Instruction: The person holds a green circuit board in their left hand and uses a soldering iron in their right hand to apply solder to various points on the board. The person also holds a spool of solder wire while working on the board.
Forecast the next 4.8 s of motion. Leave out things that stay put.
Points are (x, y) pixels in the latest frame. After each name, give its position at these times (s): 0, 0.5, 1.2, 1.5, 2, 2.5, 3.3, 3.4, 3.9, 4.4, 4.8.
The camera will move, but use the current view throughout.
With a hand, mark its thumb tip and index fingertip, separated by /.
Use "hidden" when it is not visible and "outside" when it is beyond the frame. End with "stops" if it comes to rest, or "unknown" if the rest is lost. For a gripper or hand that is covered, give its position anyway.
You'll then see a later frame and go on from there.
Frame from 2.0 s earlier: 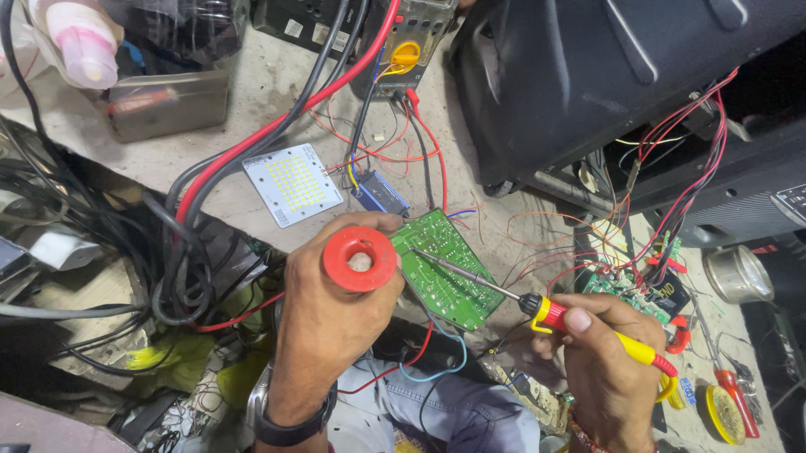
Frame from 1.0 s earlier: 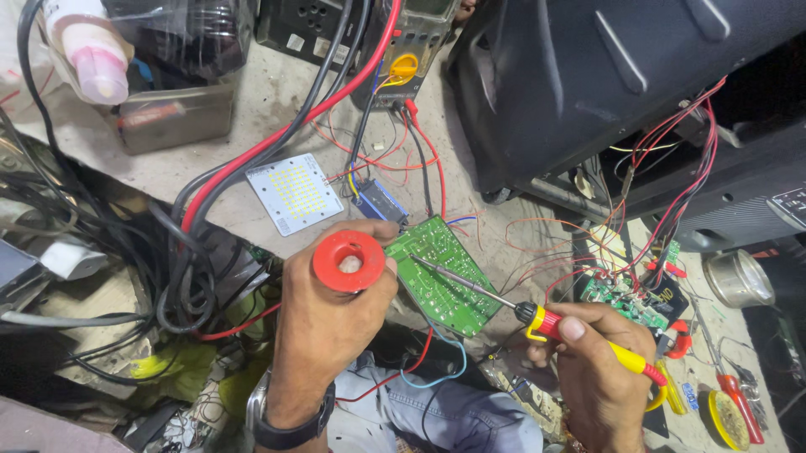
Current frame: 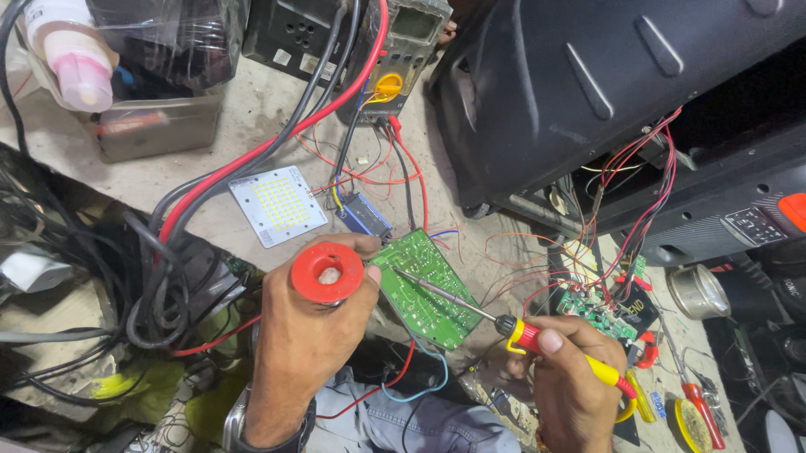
green circuit board: (424, 289) (428, 285) (430, 286) (428, 286) (431, 284) (432, 282) (407, 289) (405, 291) (417, 298) (422, 297) (425, 296)
red and yellow soldering iron: (524, 335) (536, 331) (534, 335) (534, 336) (534, 335) (532, 336) (474, 338) (475, 343) (495, 351) (507, 353) (511, 352)
red spool of solder wire: (327, 273) (335, 275) (359, 289) (367, 292) (376, 287) (381, 281) (320, 263) (312, 269) (339, 282) (344, 283) (348, 282)
left hand: (370, 274)/(366, 247) (381, 270)/(369, 243) (392, 280)/(374, 253) (389, 290)/(379, 257) (393, 287)/(389, 258) (397, 282)/(393, 261) (365, 267)/(352, 245) (362, 271)/(351, 248) (377, 279)/(364, 259) (383, 280)/(368, 256) (386, 280)/(373, 255)
right hand: (552, 338)/(531, 324) (569, 336)/(547, 321) (564, 338)/(542, 325) (564, 337)/(540, 326) (560, 336)/(538, 325) (561, 337)/(538, 325) (497, 342)/(483, 334) (497, 348)/(484, 338) (518, 356)/(505, 344) (531, 358)/(514, 346) (539, 358)/(521, 345)

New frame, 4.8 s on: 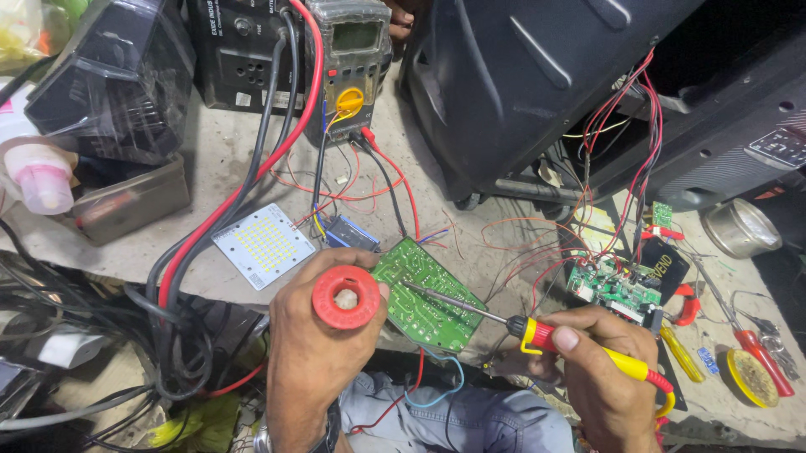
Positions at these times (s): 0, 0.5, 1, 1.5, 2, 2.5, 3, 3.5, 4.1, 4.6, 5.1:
red and yellow soldering iron: (538, 335) (538, 334) (539, 334) (536, 329) (532, 327) (533, 330) (531, 333) (530, 335) (526, 333) (520, 338) (538, 331)
red spool of solder wire: (345, 297) (357, 298) (355, 298) (352, 294) (356, 294) (359, 295) (358, 295) (360, 296) (330, 296) (317, 298) (320, 298)
left hand: (384, 287)/(367, 264) (386, 295)/(372, 274) (383, 293)/(370, 270) (381, 289)/(368, 268) (383, 289)/(371, 268) (385, 289)/(372, 270) (382, 289)/(372, 269) (383, 291)/(372, 272) (364, 290)/(357, 273) stops
right hand: (568, 336)/(548, 325) (570, 337)/(548, 326) (574, 336)/(551, 324) (569, 331)/(547, 318) (564, 328)/(542, 316) (565, 332)/(542, 320) (559, 337)/(540, 322) (557, 338)/(539, 322) (555, 336)/(536, 322) (547, 343)/(529, 329) (570, 337)/(547, 322)

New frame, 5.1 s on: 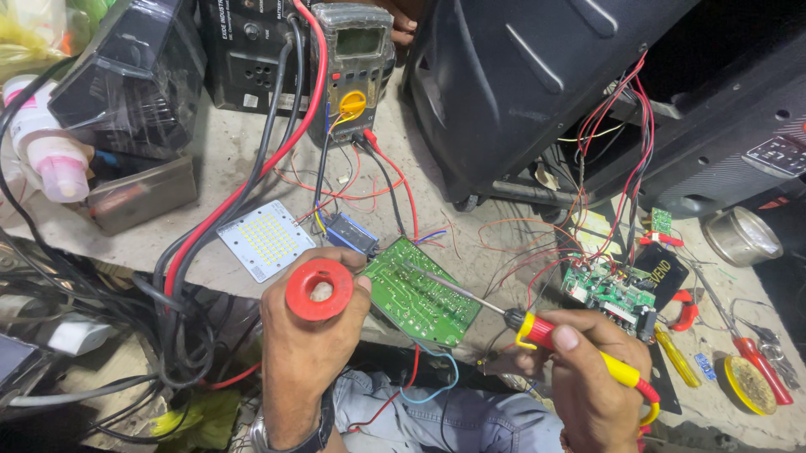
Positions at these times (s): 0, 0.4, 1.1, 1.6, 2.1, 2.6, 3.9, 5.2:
red and yellow soldering iron: (536, 330) (544, 344) (538, 344) (539, 346) (536, 352) (537, 352) (535, 345) (540, 357)
red spool of solder wire: (320, 289) (329, 302) (352, 305) (361, 302) (365, 297) (363, 294) (320, 295) (341, 303)
left hand: (362, 282)/(354, 264) (379, 289)/(364, 276) (389, 295)/(371, 277) (390, 300)/(378, 283) (388, 300)/(374, 277) (390, 296)/(376, 279) (371, 294)/(359, 286) (381, 301)/(366, 287)
right hand: (568, 335)/(545, 321) (576, 349)/(553, 333) (571, 342)/(545, 333) (570, 346)/(544, 336) (564, 354)/(544, 343) (564, 355)/(545, 344) (562, 350)/(543, 337) (575, 360)/(549, 346)

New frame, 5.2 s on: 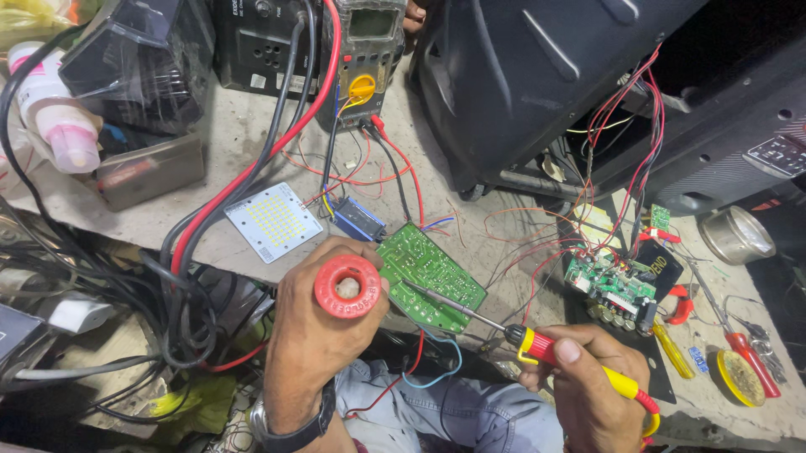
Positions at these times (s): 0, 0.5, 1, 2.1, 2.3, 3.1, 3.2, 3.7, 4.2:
red and yellow soldering iron: (536, 345) (538, 344) (540, 341) (536, 347) (533, 346) (511, 350) stops
red spool of solder wire: (348, 287) (351, 286) (354, 285) (354, 286) (348, 286) (325, 285) stops
left hand: (387, 286)/(372, 272) (388, 284)/(373, 270) (388, 288)/(374, 269) (388, 286)/(375, 268) (384, 281)/(370, 266) (367, 278)/(358, 265) stops
right hand: (570, 348)/(545, 335) (569, 349)/(546, 333) (573, 343)/(547, 331) (566, 351)/(542, 337) (562, 349)/(541, 337) (535, 354)/(524, 342) (535, 355)/(523, 343) (534, 358)/(522, 345) (539, 364)/(525, 347)

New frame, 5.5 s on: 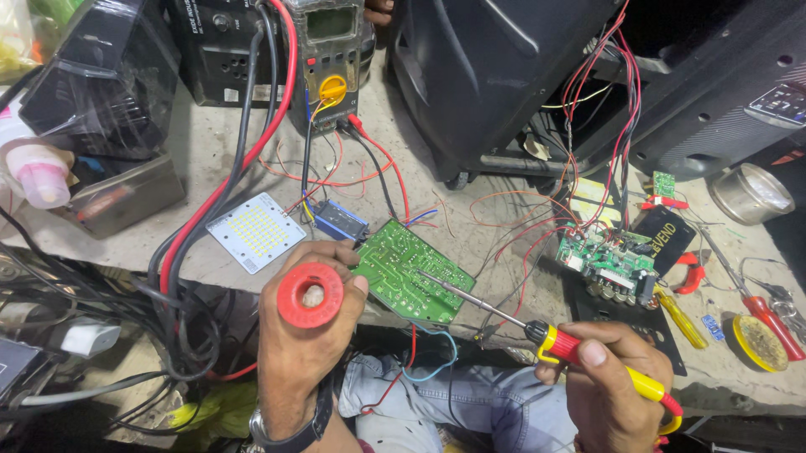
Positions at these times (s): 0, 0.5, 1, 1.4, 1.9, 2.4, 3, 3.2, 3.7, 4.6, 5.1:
green circuit board: (411, 273) (412, 274) (408, 273) (398, 279) (399, 276) (397, 263) (398, 258) (399, 260) (407, 268) (409, 278) (410, 282)
red and yellow soldering iron: (559, 344) (555, 342) (568, 361) (500, 373) (477, 361) (481, 333) (442, 322) (440, 326) (454, 338) (515, 362) (507, 365)
red spool of solder wire: (310, 296) (319, 301) (294, 306) (281, 352) (291, 360) (360, 395) (270, 390) (245, 338) (273, 309) (291, 324) (311, 336)
left hand: (360, 283)/(347, 280) (370, 288)/(357, 283) (355, 293)/(342, 292) (343, 319)/(338, 324) (346, 315)/(338, 317) (368, 325)/(354, 325) (324, 322)/(318, 324) (317, 305)/(314, 307) (340, 293)/(339, 296) (352, 291)/(342, 288) (364, 303)/(352, 303)
right hand: (597, 349)/(569, 330) (593, 349)/(565, 329) (602, 378)/(582, 349) (507, 380)/(500, 344) (478, 422)/(499, 345) (490, 381)/(511, 313) (429, 387)/(471, 306) (426, 387)/(469, 309) (452, 399)/(489, 323) (552, 383)/(532, 355) (542, 377)/(524, 356)

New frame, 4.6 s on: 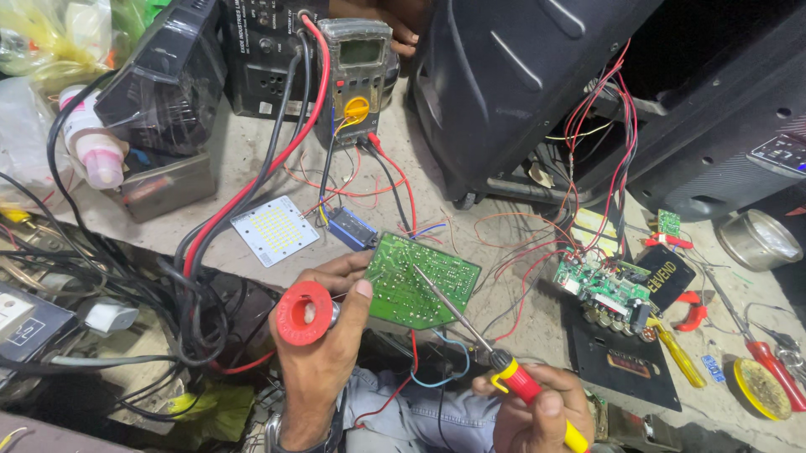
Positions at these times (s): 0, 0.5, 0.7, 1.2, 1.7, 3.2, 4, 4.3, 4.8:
red and yellow soldering iron: (516, 379) (508, 381) (506, 380) (513, 375) (522, 372) (531, 359) (528, 362) (529, 365) (543, 366)
red spool of solder wire: (305, 313) (323, 325) (326, 325) (333, 325) (334, 325) (351, 329) stops
left hand: (365, 288)/(356, 284) (375, 299)/(364, 298) (376, 300)/(365, 300) (380, 298)/(367, 299) (381, 295)/(366, 297) (391, 297)/(373, 298) (386, 299)/(372, 283) (386, 302)/(369, 288) (390, 302)/(374, 296)
right hand: (553, 401)/(534, 373) (543, 395)/(526, 373) (540, 393)/(525, 373) (540, 386)/(528, 367) (551, 384)/(536, 362) (557, 362)/(538, 349) (555, 367)/(537, 351) (558, 371)/(540, 355) (576, 375)/(555, 354)

